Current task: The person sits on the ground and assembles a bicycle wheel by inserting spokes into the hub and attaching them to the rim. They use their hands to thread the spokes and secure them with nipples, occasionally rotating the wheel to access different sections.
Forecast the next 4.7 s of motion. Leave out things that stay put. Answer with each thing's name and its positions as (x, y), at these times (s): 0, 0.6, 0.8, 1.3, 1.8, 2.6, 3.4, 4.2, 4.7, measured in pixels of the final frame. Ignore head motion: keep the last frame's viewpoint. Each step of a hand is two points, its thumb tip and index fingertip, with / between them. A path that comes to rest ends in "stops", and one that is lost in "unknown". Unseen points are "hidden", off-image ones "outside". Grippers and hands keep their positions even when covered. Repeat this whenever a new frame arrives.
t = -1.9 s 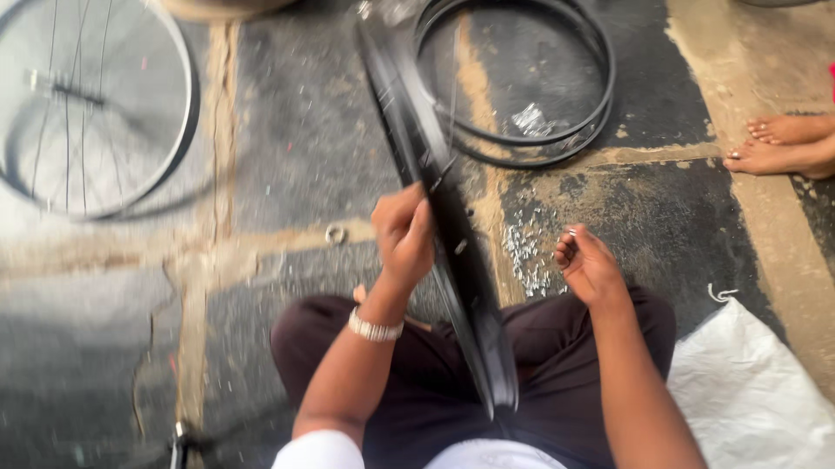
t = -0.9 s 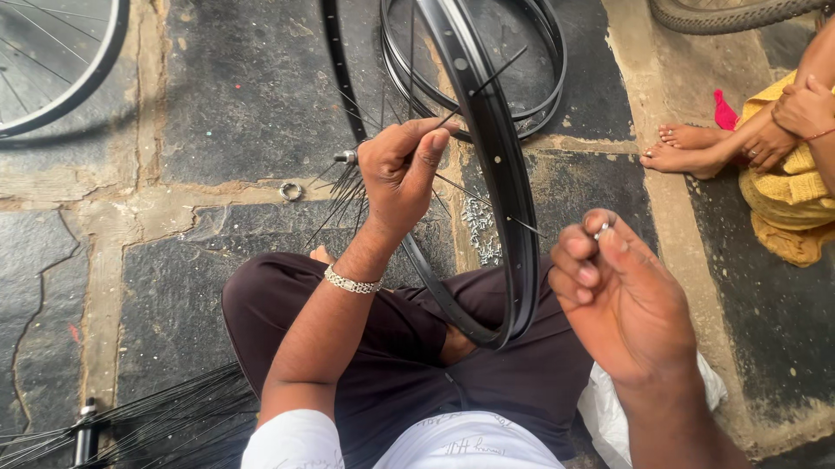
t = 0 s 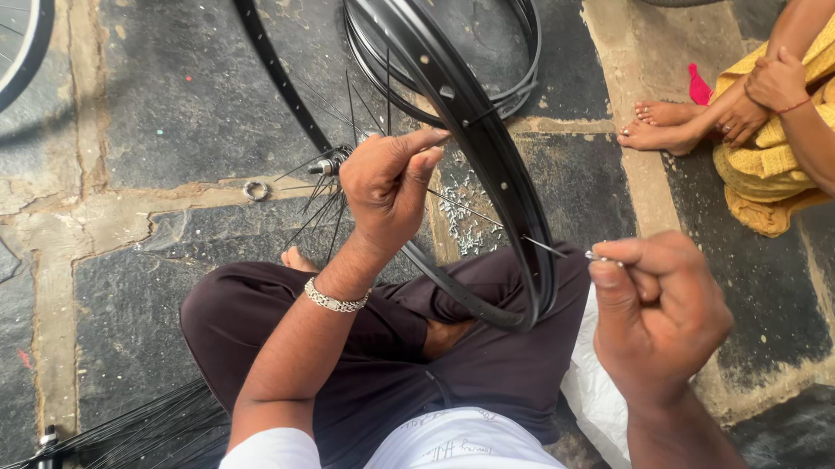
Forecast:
black bicycle wheel with hub and loose spokes: (463, 124) (468, 133) (468, 132) (469, 134) (468, 135) (472, 139) (494, 150) (493, 152) (492, 158)
silver spoke nipple: (601, 258) (570, 284) (570, 275) (579, 273) (576, 275) (575, 277) (585, 292) stops
left hand: (442, 148)/(441, 134) (442, 150)/(441, 134) (443, 153)/(442, 136) (444, 156)/(444, 139) (443, 154)/(442, 139) (445, 158)/(444, 142) (465, 173)/(458, 156) stops
right hand: (593, 261)/(608, 252) (564, 291)/(590, 280) (563, 282)/(593, 274) (569, 279)/(600, 270) (567, 282)/(596, 271) (568, 277)/(599, 270) (557, 294)/(603, 282) (563, 287)/(604, 286) (552, 294)/(605, 289)

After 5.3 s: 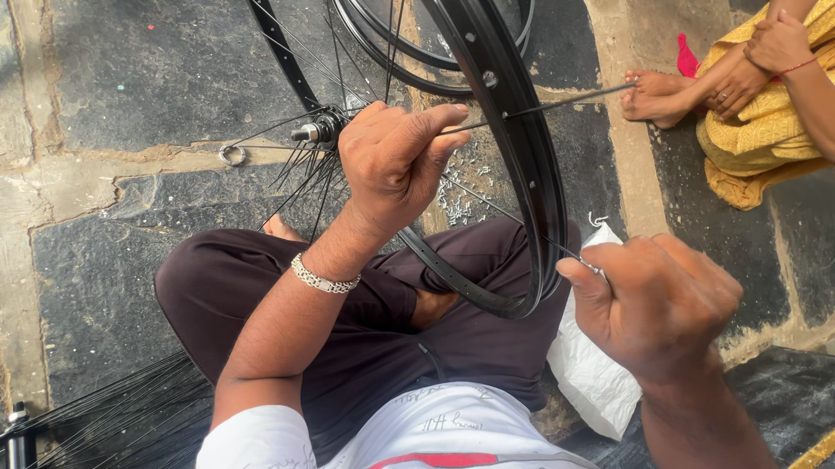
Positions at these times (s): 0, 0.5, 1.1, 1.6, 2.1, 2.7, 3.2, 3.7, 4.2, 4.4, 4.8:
black bicycle wheel with hub and loose spokes: (501, 117) (497, 117) (495, 119) (481, 117) (502, 98) (517, 86) (528, 84) (519, 88) (529, 90) stops
silver spoke nipple: (594, 268) (582, 266) (581, 267) (584, 272) (597, 266) (603, 277) (610, 284) (608, 281) (612, 284) stops
silver spoke nipple: hidden hidden hidden hidden hidden (782, 134) (701, 120) (680, 113) (695, 118) stops
left hand: (471, 137)/(462, 116) (468, 136)/(459, 117) (468, 139)/(460, 118) (476, 132)/(469, 113) (481, 135)/(472, 115) (490, 141)/(480, 120) (496, 147)/(486, 123) (493, 148)/(484, 123) (497, 148)/(488, 124) stops
right hand: (552, 269)/(598, 250) (554, 260)/(600, 260) (577, 260)/(593, 273) (527, 330)/(514, 327) (597, 250)/(576, 235) (779, 145)/(774, 85) (706, 115)/(725, 112) (649, 136)/(693, 119) (644, 145)/(695, 120) (641, 144)/(696, 114) (633, 154)/(694, 118)

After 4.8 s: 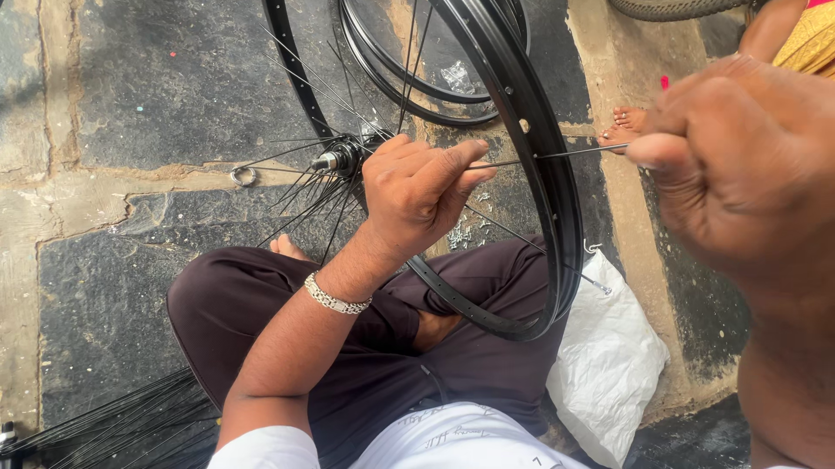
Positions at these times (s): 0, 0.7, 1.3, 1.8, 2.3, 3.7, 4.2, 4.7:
black bicycle wheel with hub and loose spokes: (519, 120) (523, 119) (438, 130) (444, 130) (466, 132) (445, 125) (464, 139) (472, 143)
silver spoke nipple: (604, 289) (605, 286) (609, 276) (617, 261) hidden hidden hidden hidden
left hand: (495, 170)/(483, 150) (496, 169)/(484, 148) (497, 165)/(480, 139) (496, 159)/(482, 136) (386, 91)/(379, 81) (462, 181)/(467, 199) (347, 116)/(352, 104) (330, 99)/(325, 107)
right hand: (610, 174)/(659, 142) (601, 193)/(657, 150) (514, 224)/(566, 171) (576, 292)/(590, 252) (485, 257)/(488, 243) (473, 240)/(469, 209) (469, 240)/(460, 211) (476, 243)/(469, 201)

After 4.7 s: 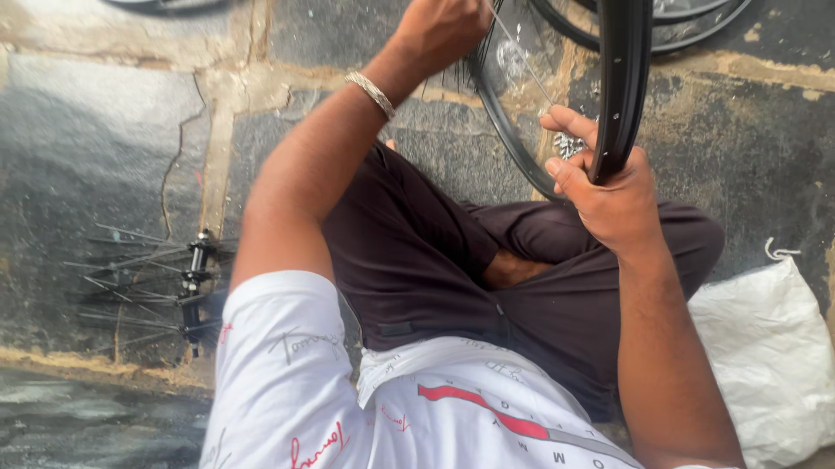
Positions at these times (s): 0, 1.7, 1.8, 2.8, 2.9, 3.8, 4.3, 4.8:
black bicycle wheel with hub and loose spokes: (607, 52) (631, 65) (630, 63) (622, 30) (626, 35) (537, 44) outside (580, 12)
right hand: (553, 167)/(555, 117) (574, 150)/(582, 91) (578, 145)/(585, 89) (547, 227)/(545, 197) (545, 228)/(543, 198) (607, 160)/(620, 146) (576, 156)/(575, 149) (584, 160)/(586, 153)

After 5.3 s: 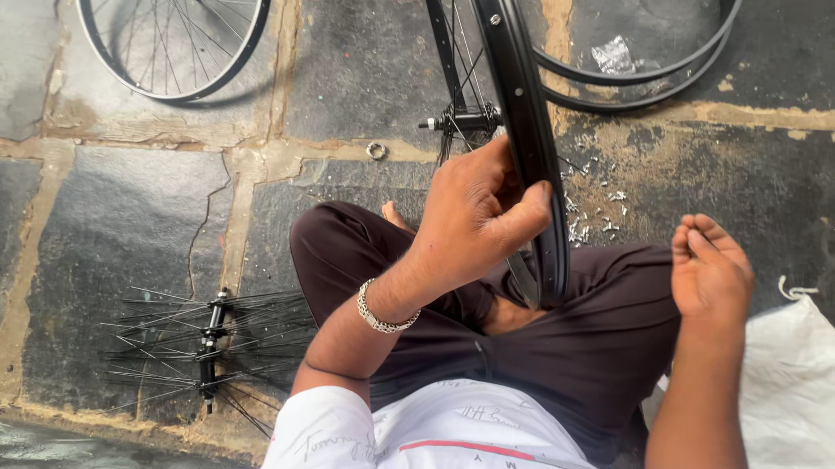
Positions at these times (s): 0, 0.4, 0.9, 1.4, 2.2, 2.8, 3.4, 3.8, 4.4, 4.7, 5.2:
black bicycle wheel with hub and loose spokes: (515, 117) (530, 117) (532, 122) (532, 127) (548, 179) (547, 199) (560, 155) (559, 149) (537, 144) (533, 132) (487, 110)
silver spoke nipple: hidden (686, 286) (679, 310) (618, 342) (615, 350) (610, 347) (605, 332) (648, 297) (556, 216) (542, 212) hidden
left hand: (540, 189)/(542, 170) (566, 214)/(557, 190) (570, 220)/(553, 183) (567, 225)/(551, 186) (567, 231)/(547, 189) (562, 232)/(548, 183) (585, 245)/(566, 204) (583, 249)/(562, 211) (563, 250)/(546, 202) (558, 252)/(543, 199) (505, 229)/(512, 212)
right hand: (695, 232)/(699, 220) (699, 288)/(695, 273) (686, 305)/(675, 296) (626, 335)/(620, 334) (590, 342)/(591, 340) (614, 348)/(606, 329) (623, 338)/(610, 329) (661, 302)/(654, 293) (562, 213)/(574, 202) (552, 209)/(557, 196) (532, 239)/(530, 223)

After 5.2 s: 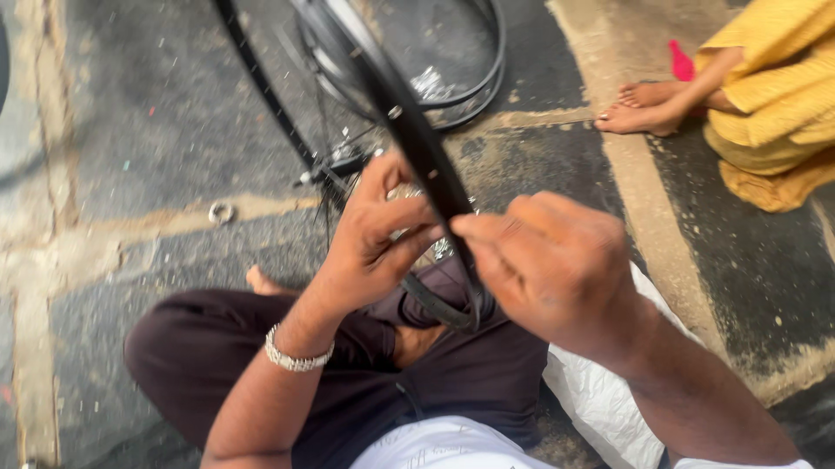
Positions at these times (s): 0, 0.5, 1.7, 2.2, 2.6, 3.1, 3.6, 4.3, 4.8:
black bicycle wheel with hub and loose spokes: (398, 130) (404, 120) (393, 129) (404, 124) (400, 123) (403, 124) (404, 135) (419, 158) (431, 161)
left hand: (442, 236)/(446, 218) (451, 239)/(452, 228) (453, 248)/(452, 242) (451, 237)/(450, 228) (443, 231)/(446, 226) (461, 232)/(463, 219) (467, 224)/(473, 215) (458, 217)/(467, 216) (451, 203)/(457, 207)
right hand: (471, 236)/(469, 222) (498, 236)/(497, 216) (498, 243)/(508, 232) (508, 235)/(519, 225) (504, 225)/(517, 218) (499, 239)/(503, 211) (494, 243)/(494, 210) (536, 233)/(540, 213) (481, 377)/(467, 381)

